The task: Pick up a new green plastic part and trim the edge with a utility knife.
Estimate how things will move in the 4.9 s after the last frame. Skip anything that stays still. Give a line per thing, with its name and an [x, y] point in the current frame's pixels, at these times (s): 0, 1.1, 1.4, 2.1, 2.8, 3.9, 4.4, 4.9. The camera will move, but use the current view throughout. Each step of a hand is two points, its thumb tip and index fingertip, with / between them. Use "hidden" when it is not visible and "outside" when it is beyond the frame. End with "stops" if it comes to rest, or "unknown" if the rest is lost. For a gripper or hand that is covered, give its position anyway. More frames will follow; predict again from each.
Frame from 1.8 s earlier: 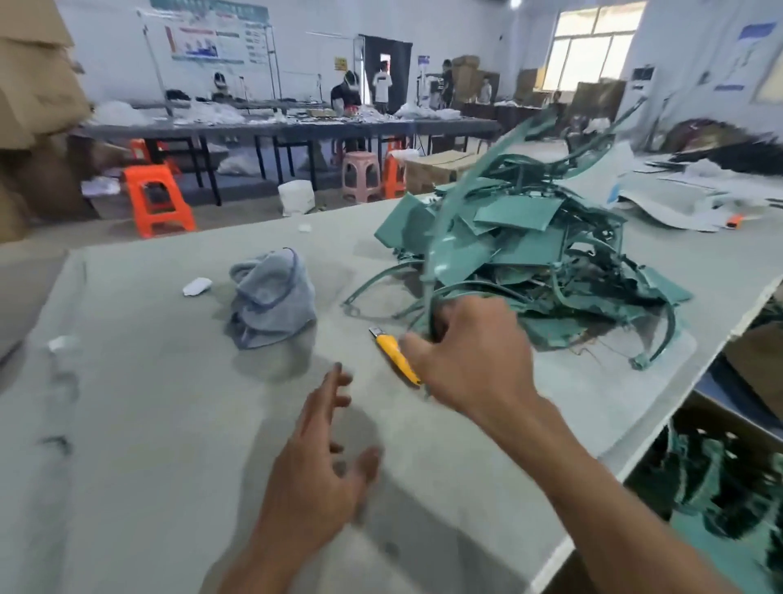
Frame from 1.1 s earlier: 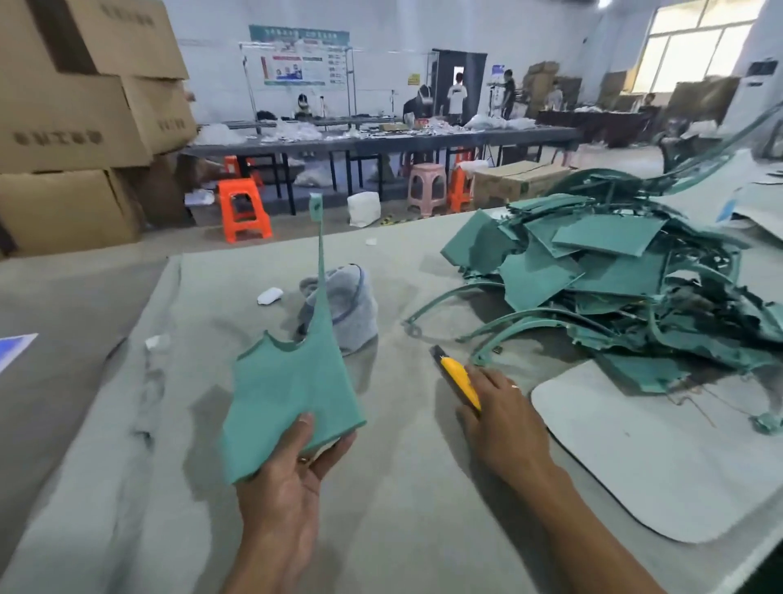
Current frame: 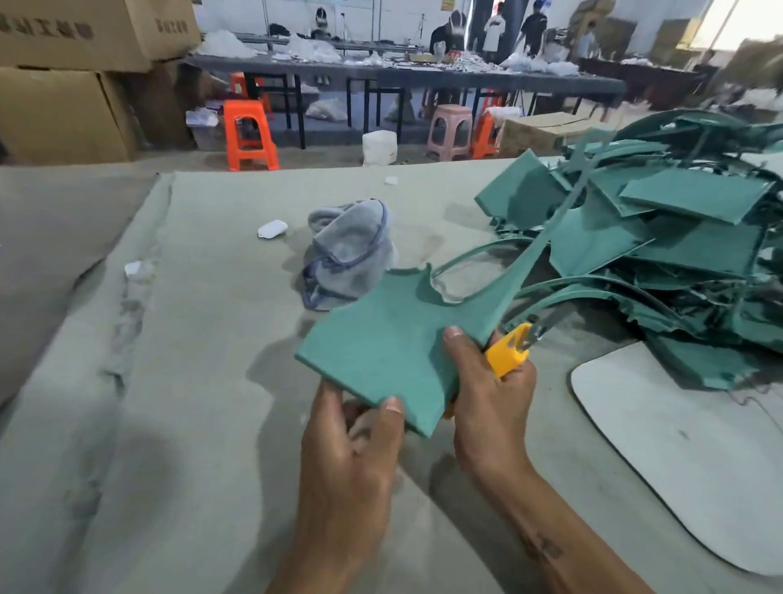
green plastic part with long curved arm: [410, 333] [329, 327] [356, 331] [375, 340] [391, 371] [403, 377] [295, 372] [196, 383]
yellow utility knife: [507, 353] [373, 414] [396, 395] [437, 348] [458, 364] [496, 358] [442, 378] [401, 387]
left hand: [400, 396]/[373, 351] [330, 371]/[329, 378] [338, 392]/[342, 395] [360, 386]/[364, 371] [362, 387]/[361, 374] [336, 390]/[320, 359] [336, 376]/[320, 325] [251, 343]/[252, 350]
right hand: [448, 328]/[438, 334] [375, 404]/[375, 409] [395, 385]/[394, 390] [438, 344]/[431, 345] [465, 358]/[453, 355] [443, 329]/[452, 345] [389, 376]/[388, 386] [372, 393]/[394, 349]

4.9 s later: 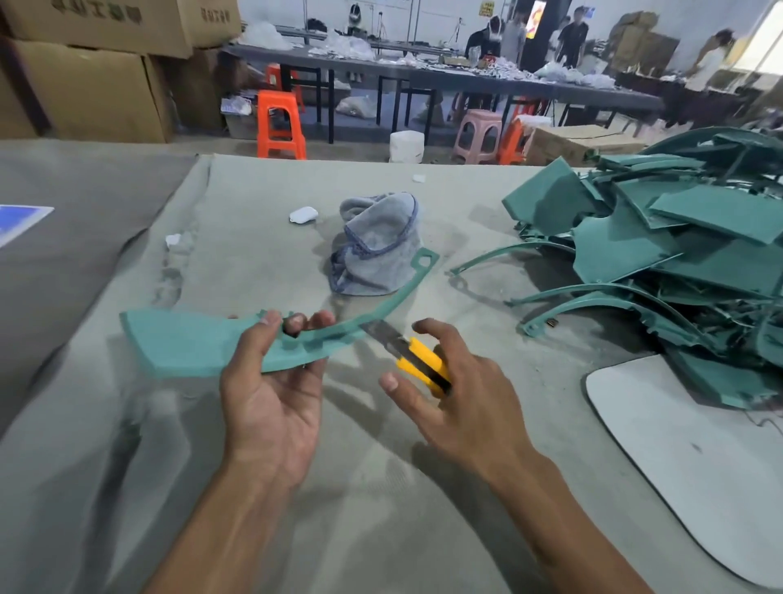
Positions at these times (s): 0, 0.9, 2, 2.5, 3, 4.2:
green plastic part with long curved arm: [232, 343] [271, 334] [278, 317] [285, 299] [291, 300] [250, 301]
yellow utility knife: [423, 364] [493, 318] [502, 310] [382, 354] [377, 365] [406, 345]
left hand: [286, 311]/[284, 318] [311, 322]/[318, 324] [327, 330]/[311, 298] [324, 321]/[294, 301] [318, 326]/[303, 306] [297, 331]/[294, 319]
right hand: [393, 369]/[414, 333] [495, 314]/[484, 319] [501, 310]/[486, 323] [386, 359]/[375, 348] [382, 366]/[370, 358] [407, 354]/[402, 322]

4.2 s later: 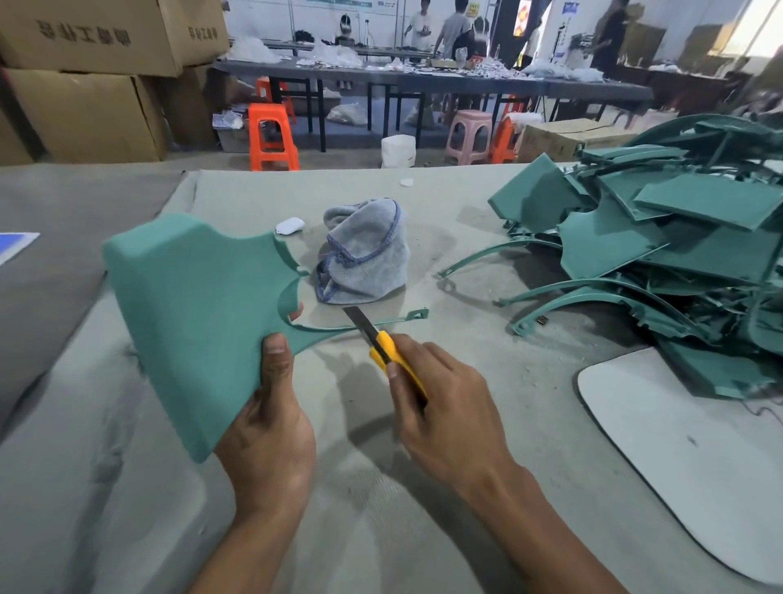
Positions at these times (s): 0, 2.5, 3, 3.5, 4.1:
green plastic part with long curved arm: [226, 318] hidden hidden [212, 386] [216, 352]
yellow utility knife: [390, 354] [453, 335] [451, 345] [474, 330] [477, 341]
right hand: [391, 363]/[386, 331] [453, 333]/[440, 344] [454, 348]/[440, 356] [470, 332]/[471, 308] [443, 330]/[441, 341]

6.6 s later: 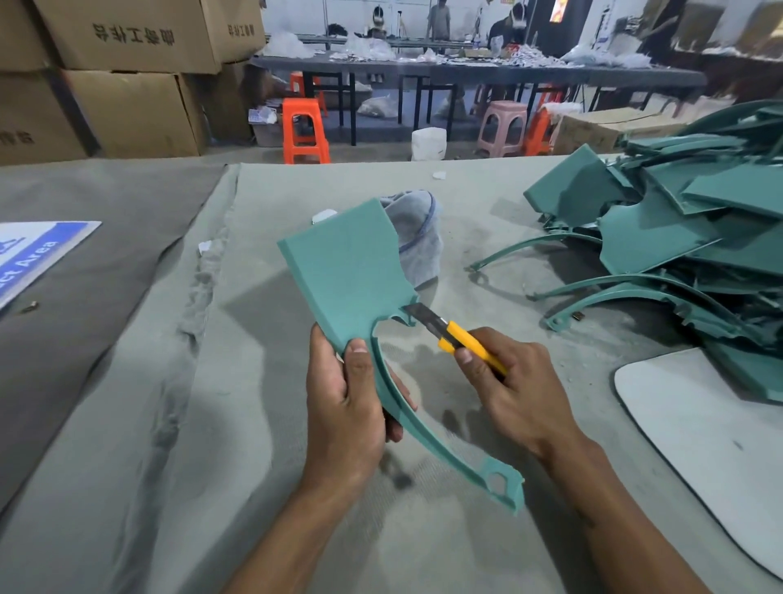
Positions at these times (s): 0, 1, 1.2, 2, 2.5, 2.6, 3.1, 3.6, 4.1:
green plastic part with long curved arm: [355, 288] [409, 305] [422, 307] [464, 312] [393, 307] [387, 304] [397, 312] [381, 329] [381, 327]
yellow utility knife: [464, 342] [495, 343] [484, 344] [557, 318] [493, 331] [477, 340] [486, 340] [494, 325] [510, 322]
left hand: [356, 334]/[370, 334] [398, 360]/[371, 374] unknown
right hand: [460, 342]/[456, 355] [494, 337]/[473, 349] [485, 335]/[455, 341] [503, 314]/[518, 325] [490, 316]/[467, 340] [476, 334]/[472, 361] [483, 336]/[485, 356] [497, 321]/[474, 339] [513, 313]/[485, 338]

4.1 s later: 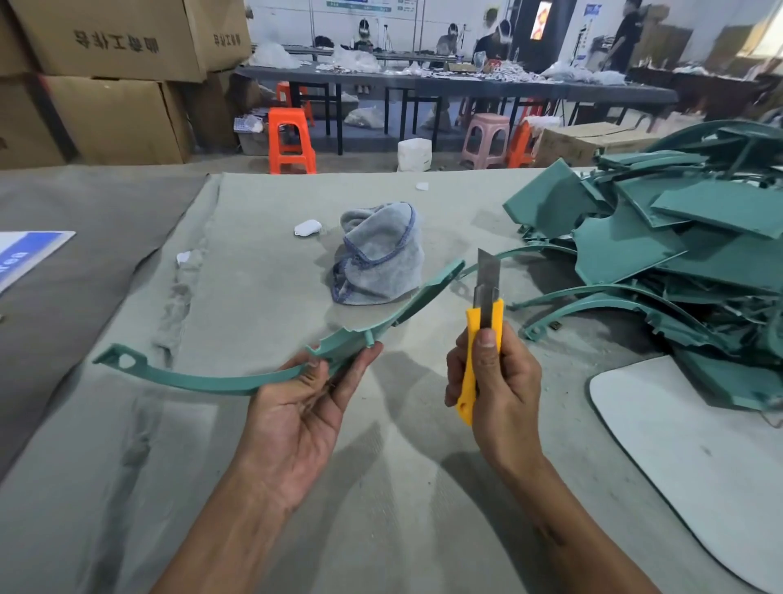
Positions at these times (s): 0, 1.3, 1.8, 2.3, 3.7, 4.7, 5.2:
green plastic part with long curved arm: [357, 339] [522, 289] [449, 304] [376, 319] [396, 348] [440, 384] [393, 393]
yellow utility knife: [483, 333] [576, 336] [498, 356] [422, 376] [492, 325] [479, 334] [530, 383]
left hand: [334, 361]/[354, 335] [379, 383]/[377, 334] unknown
right hand: [485, 325]/[460, 349] [532, 312]/[522, 351] unknown

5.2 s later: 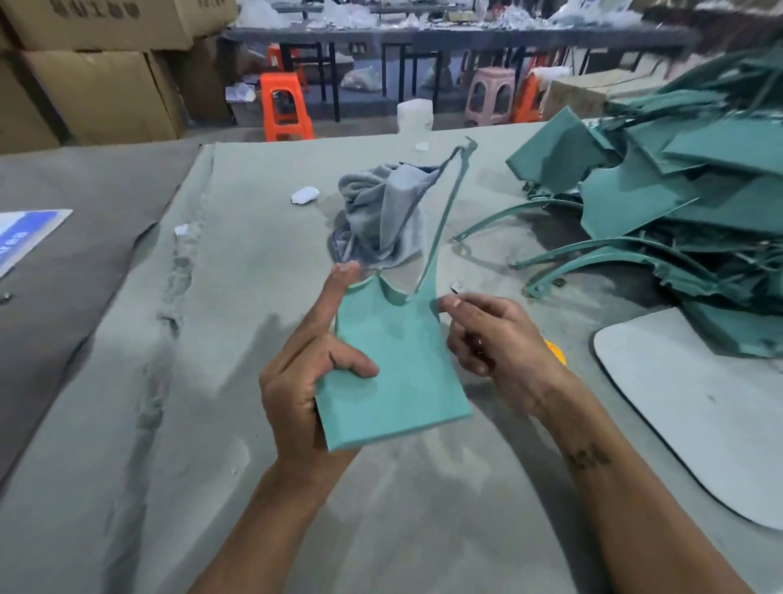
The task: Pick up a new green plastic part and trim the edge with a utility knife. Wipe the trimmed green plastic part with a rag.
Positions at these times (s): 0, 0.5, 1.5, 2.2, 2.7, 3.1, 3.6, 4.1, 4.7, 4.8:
green plastic part with long curved arm: [394, 349] [401, 355] [362, 374] [300, 299] [308, 371] [304, 122] [292, 149] [279, 174] [326, 280] [336, 292]
grey-blue rag: [380, 214] [380, 214] [369, 203] [413, 141] [330, 286] [295, 284] [269, 328] [322, 294] [489, 199] [505, 170]
left hand: [351, 330]/[360, 375] [312, 290]/[347, 286] [320, 371]/[351, 351] [256, 309]/[244, 283] [296, 313]/[307, 292] [267, 288]/[307, 275] unknown
right hand: [444, 301]/[434, 318] [481, 269]/[462, 308] [404, 117]/[399, 145] [431, 119]/[454, 108] [333, 312]/[340, 267] [315, 315]/[314, 275] [283, 358]/[274, 306] [348, 313]/[369, 304] [460, 225]/[485, 199] [488, 193]/[537, 156]

